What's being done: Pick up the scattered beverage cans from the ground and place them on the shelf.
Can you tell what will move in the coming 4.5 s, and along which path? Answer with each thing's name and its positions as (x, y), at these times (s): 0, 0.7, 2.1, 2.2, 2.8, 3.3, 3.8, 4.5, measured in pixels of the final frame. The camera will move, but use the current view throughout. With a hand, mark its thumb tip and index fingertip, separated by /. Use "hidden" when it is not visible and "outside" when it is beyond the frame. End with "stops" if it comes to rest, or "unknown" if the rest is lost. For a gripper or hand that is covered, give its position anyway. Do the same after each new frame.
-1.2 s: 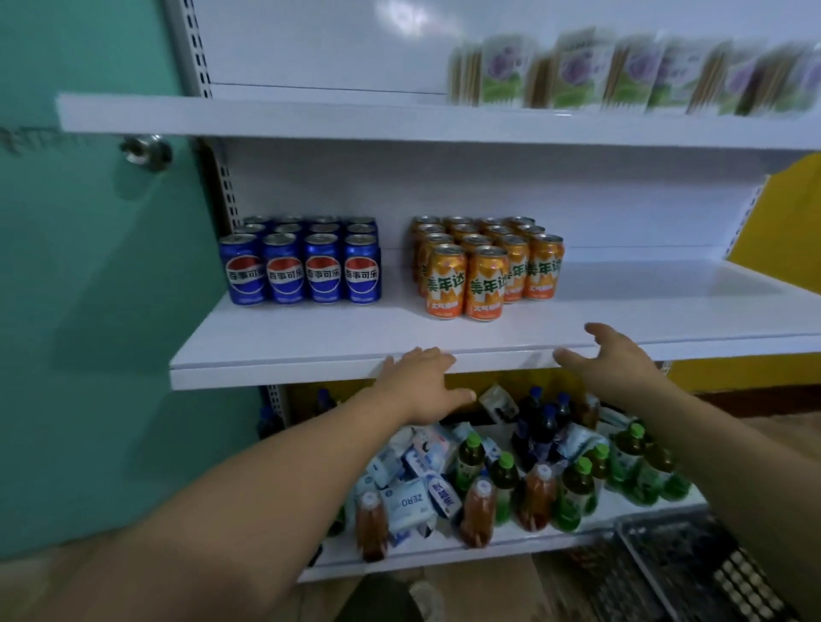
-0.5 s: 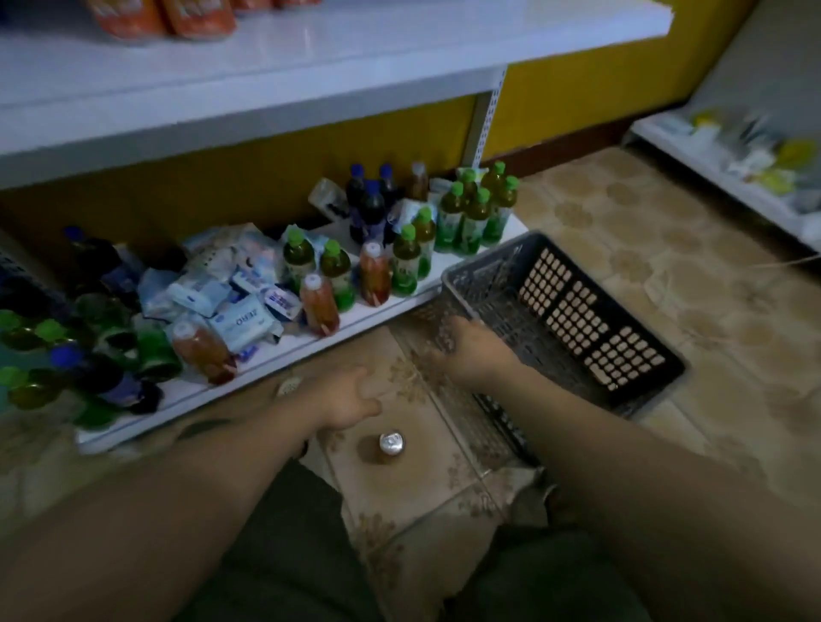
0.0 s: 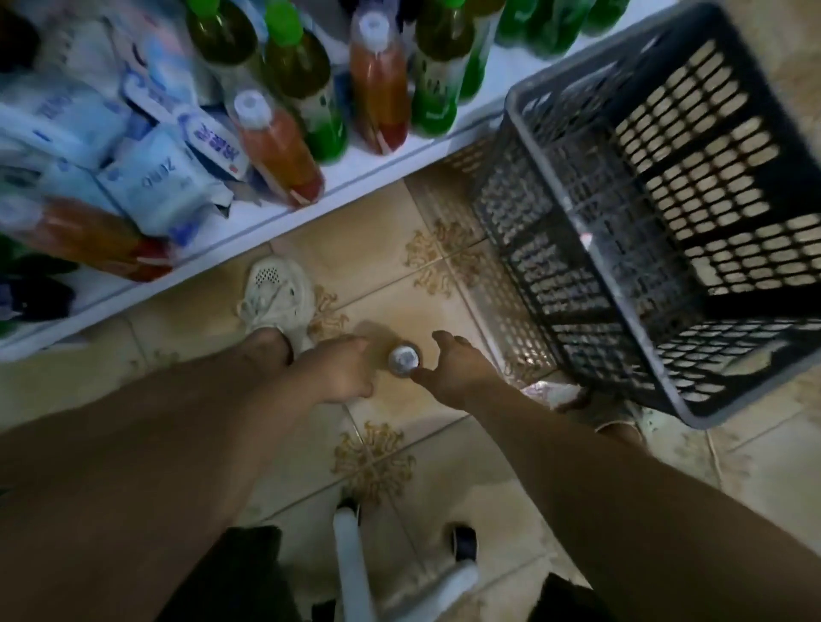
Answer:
orange soda can: (403, 359) (410, 312) hidden hidden hidden hidden hidden hidden
left hand: (376, 389)/(368, 343) (392, 358)/(392, 308) unknown
right hand: (410, 368)/(438, 332) (412, 316)/(434, 280) unknown

